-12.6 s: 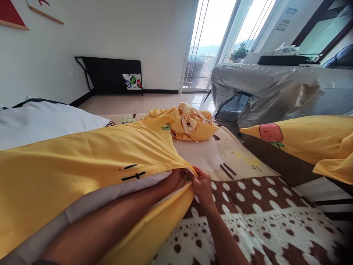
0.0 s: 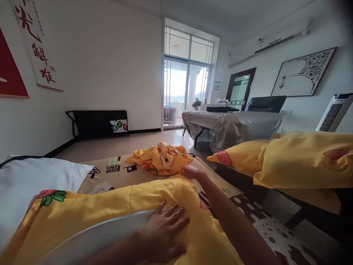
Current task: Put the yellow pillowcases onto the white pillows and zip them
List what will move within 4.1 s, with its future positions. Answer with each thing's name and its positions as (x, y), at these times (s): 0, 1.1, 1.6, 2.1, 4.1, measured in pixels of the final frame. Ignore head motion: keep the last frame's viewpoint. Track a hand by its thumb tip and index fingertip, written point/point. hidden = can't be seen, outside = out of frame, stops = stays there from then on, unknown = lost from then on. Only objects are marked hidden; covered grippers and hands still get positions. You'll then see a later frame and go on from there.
left hand: (190, 252)/(193, 219) (173, 232)/(177, 230) unknown
right hand: (177, 168)/(178, 165) (178, 198)/(174, 201) (182, 189)/(178, 186) (177, 189)/(175, 186) (186, 184)/(182, 180)

